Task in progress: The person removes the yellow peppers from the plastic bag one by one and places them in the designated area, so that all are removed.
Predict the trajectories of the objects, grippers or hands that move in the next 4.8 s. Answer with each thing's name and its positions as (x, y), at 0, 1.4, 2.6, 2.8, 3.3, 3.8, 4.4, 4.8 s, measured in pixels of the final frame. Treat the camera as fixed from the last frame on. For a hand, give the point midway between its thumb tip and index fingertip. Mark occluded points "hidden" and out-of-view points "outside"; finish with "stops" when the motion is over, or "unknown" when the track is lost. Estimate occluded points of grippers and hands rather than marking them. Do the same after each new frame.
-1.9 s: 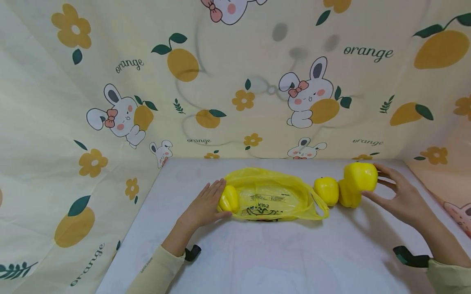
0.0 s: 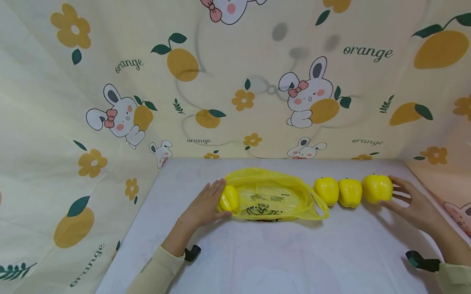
right hand: (387, 188) (384, 191) (370, 182) (363, 180) (339, 181) (319, 182) (292, 187) (277, 190)

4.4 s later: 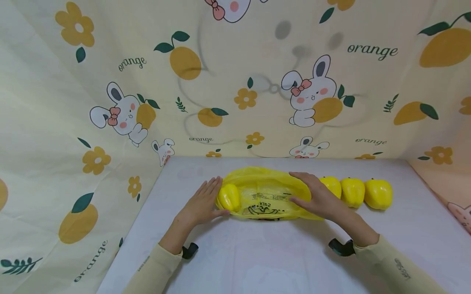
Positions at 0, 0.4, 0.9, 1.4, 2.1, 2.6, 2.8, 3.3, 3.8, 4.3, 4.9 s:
yellow pepper: (229, 197) (229, 197) (229, 197) (229, 197) (229, 197) (229, 197) (229, 197) (229, 197) (231, 197) (234, 198) (241, 197)
right hand: (294, 186) (279, 189) (268, 193) (257, 194) (244, 196) (240, 197) (239, 197) (238, 197) (238, 197) (242, 197) (250, 196)

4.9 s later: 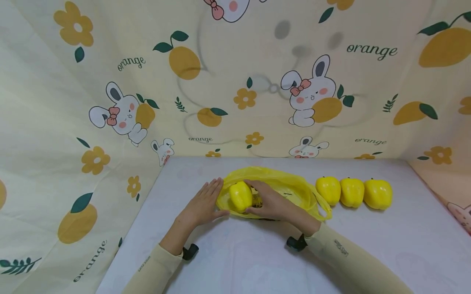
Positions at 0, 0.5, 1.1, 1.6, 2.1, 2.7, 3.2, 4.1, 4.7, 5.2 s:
yellow pepper: (241, 197) (251, 196) (264, 193) (273, 190) (284, 187) (300, 185) (316, 181) (340, 179) (358, 178) (371, 177)
right hand: (249, 195) (260, 195) (273, 193) (283, 191) (293, 188) (308, 186) (325, 184) (350, 180) (368, 179) (380, 178)

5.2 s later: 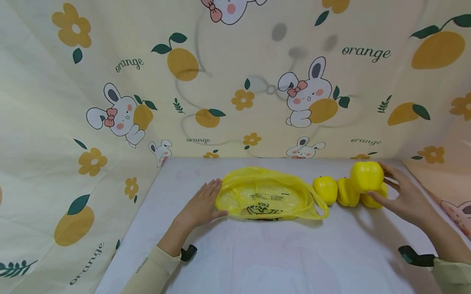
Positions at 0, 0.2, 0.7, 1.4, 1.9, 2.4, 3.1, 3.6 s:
yellow pepper: (366, 176) (371, 176) (386, 175) (403, 179) (405, 185) (403, 192) (400, 195) (400, 196)
right hand: (376, 177) (378, 177) (393, 175) (407, 179) (414, 185) (414, 191) stops

